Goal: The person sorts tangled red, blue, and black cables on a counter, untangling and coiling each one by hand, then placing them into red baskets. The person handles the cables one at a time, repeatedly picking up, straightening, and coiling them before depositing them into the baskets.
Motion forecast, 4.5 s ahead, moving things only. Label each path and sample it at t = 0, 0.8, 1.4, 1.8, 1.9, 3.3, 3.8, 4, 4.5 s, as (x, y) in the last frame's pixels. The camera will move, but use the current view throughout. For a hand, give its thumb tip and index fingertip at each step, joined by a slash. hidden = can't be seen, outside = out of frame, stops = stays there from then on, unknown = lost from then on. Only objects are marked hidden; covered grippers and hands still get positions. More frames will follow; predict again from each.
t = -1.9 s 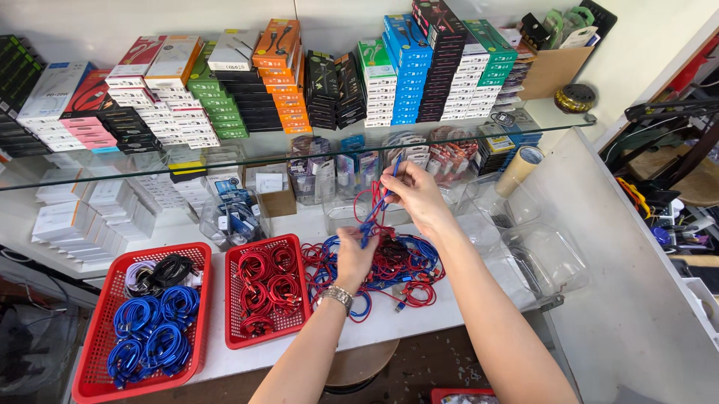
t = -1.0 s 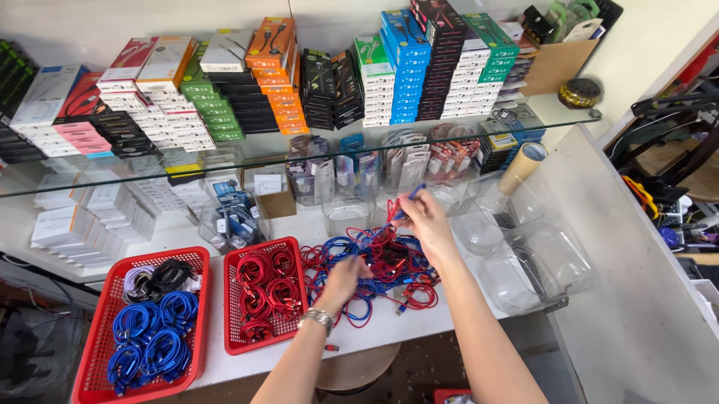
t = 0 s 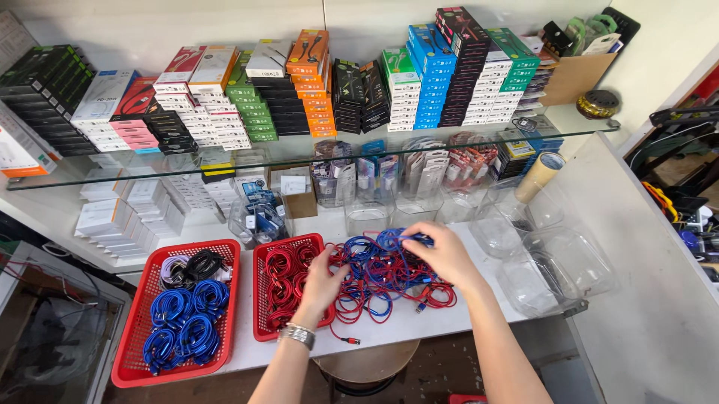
blue braided charging cable: (380, 249) (357, 250) (339, 280) (358, 246) (360, 242) (347, 222) (339, 195) (367, 204) (371, 191)
left hand: (347, 265)/(332, 243) (344, 223)/(367, 240) (324, 261)/(331, 284) (359, 244)/(371, 247) (363, 242)/(374, 246) (296, 233)/(292, 233) (314, 201)/(313, 201) (294, 209)/(292, 207) (389, 217)/(396, 225)
right hand: (407, 246)/(407, 239) (366, 276)/(359, 269) (375, 237)/(371, 249) (367, 241)/(362, 248) (370, 241)/(365, 248) (438, 211)/(441, 210) (418, 227)/(418, 226) (463, 203)/(464, 210) (392, 185)/(383, 183)

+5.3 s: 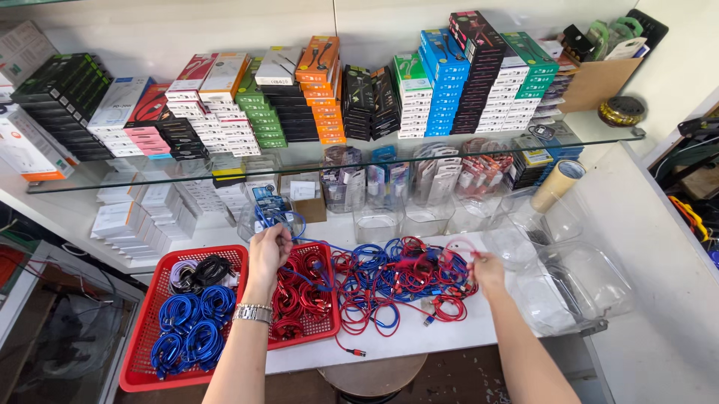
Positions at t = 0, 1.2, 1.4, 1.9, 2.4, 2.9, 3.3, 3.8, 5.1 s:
blue braided charging cable: (298, 236) (398, 255) (410, 249) (413, 210) (332, 275) (389, 257) (384, 259) (376, 226) (344, 215)
left hand: (280, 227)/(288, 239) (397, 242)/(400, 252) (351, 221)/(359, 231) (360, 261)/(359, 280) (344, 203)/(360, 209) (379, 247)/(390, 261) (372, 253)/(372, 275) (366, 201)/(376, 198) (361, 214)/(358, 219)
right hand: (475, 255)/(472, 253) (417, 262)/(408, 249) (447, 279)/(428, 282) (475, 192)/(465, 197) (370, 345)/(366, 355) (411, 259)/(407, 262) (399, 255)/(393, 261) (383, 278)/(368, 281) (382, 283)/(372, 284)

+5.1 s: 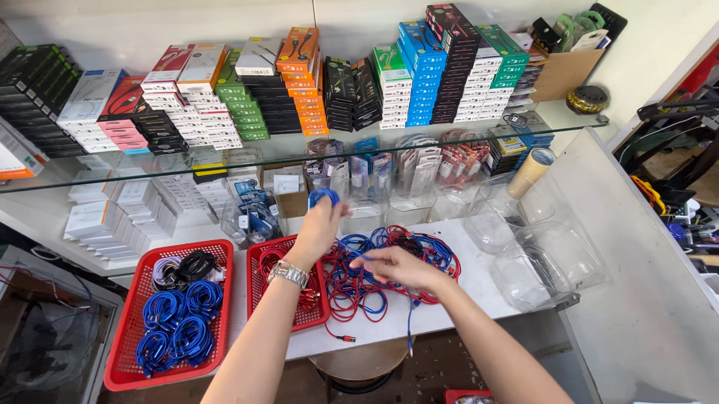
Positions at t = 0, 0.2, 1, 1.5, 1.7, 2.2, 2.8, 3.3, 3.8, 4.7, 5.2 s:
blue braided charging cable: (326, 202) (346, 250) (341, 244) (316, 224) (312, 225) (305, 225) (346, 260) (343, 243) (247, 275) (165, 333) (154, 346)
left hand: (343, 200)/(340, 206) (347, 238)/(343, 264) (344, 230)/(344, 256) (317, 209)/(328, 212) (314, 211)/(324, 217) (320, 219)/(321, 225) (351, 231)/(350, 245) (342, 245)/(340, 230) (237, 273)/(231, 269) (140, 340)/(137, 337) (234, 269)/(236, 268)
right hand: (366, 266)/(356, 268) (387, 227)/(383, 228) (373, 222)/(368, 222) (342, 260)/(337, 255) (335, 266)/(333, 252) (342, 251)/(347, 253) (346, 247)/(336, 231) (348, 236)/(349, 234) (258, 269)/(256, 264) (171, 329)/(170, 319) (247, 264)/(245, 263)

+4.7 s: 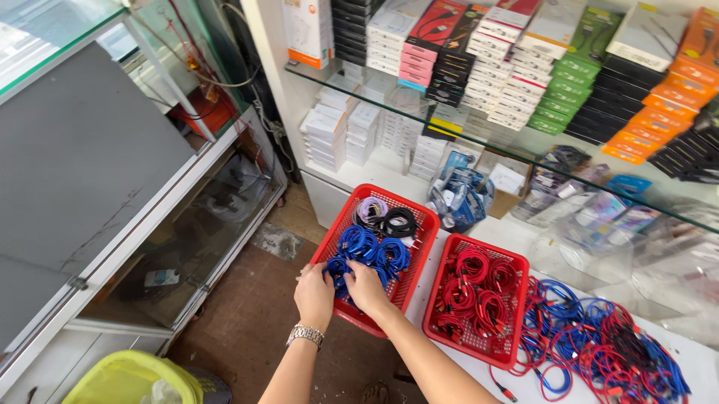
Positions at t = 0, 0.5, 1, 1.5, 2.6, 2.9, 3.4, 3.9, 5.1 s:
blue braided charging cable: (340, 273) (325, 279) stops
red braided charging cable: hidden hidden (603, 365) (613, 374) outside outside outside outside outside
left hand: (326, 271)/(324, 265) (444, 269)/(442, 266) (582, 337)/(579, 331) (598, 358)/(592, 347) (709, 394)/outside outside (663, 258)/(677, 279) outside (688, 399)/(656, 394)
right hand: (345, 272)/(347, 261) (450, 266)/(445, 261) (597, 343)/(594, 337) (625, 383)/(620, 369) outside outside outside outside outside/(714, 393)

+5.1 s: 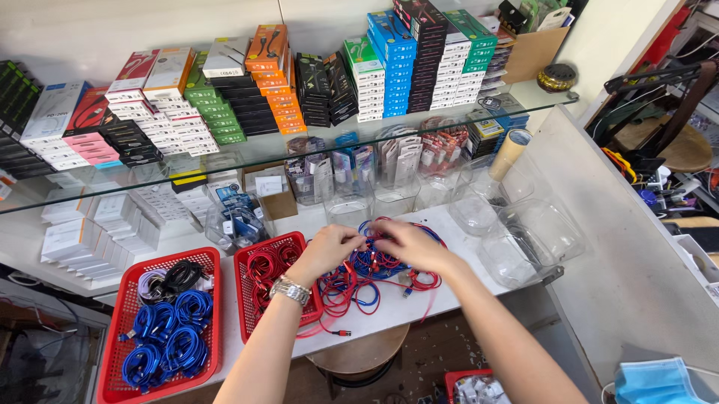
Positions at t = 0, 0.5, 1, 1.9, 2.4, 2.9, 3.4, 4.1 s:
red braided charging cable: (368, 247) (374, 219) (334, 232) (361, 225) (359, 209) (388, 233) (380, 231) (369, 235)
left hand: (363, 238)/(360, 248) (349, 237)/(354, 255) (338, 188)/(351, 190) (357, 216)/(365, 222) (353, 189)/(365, 194) (379, 222)/(382, 238) (374, 227)/(366, 250) (367, 231)/(361, 250)
right hand: (382, 241)/(379, 225) (415, 203)/(413, 208) (349, 307)/(348, 318) (378, 243)/(371, 253) (372, 258)/(360, 266) (416, 220)/(411, 223) (404, 233)/(399, 236) (395, 227)/(391, 227)

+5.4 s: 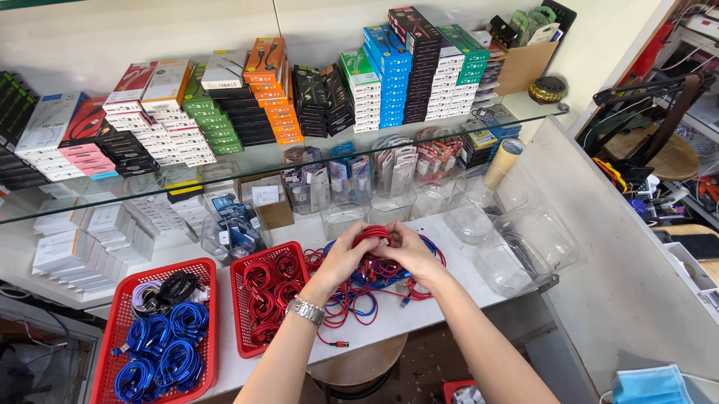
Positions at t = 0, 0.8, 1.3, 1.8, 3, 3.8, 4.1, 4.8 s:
red braided charging cable: (373, 238) (361, 243) (298, 290) (299, 316) (290, 322) stops
red braided charging cable: hidden hidden hidden (345, 280) (345, 280) (348, 262) (355, 232) (346, 199)
left hand: (376, 238)/(379, 234) (354, 242)/(348, 232) (288, 296)/(290, 279) (286, 330)/(289, 321) (337, 236)/(345, 247) (334, 239)/(341, 253) (341, 226)/(348, 228) (267, 221)/(280, 223)
right hand: (372, 246)/(376, 235) (364, 248)/(368, 241) (307, 293)/(306, 277) (314, 322)/(313, 315) (341, 249)/(335, 247) (354, 260)/(349, 253) (377, 213)/(380, 197) (414, 192)/(419, 192)

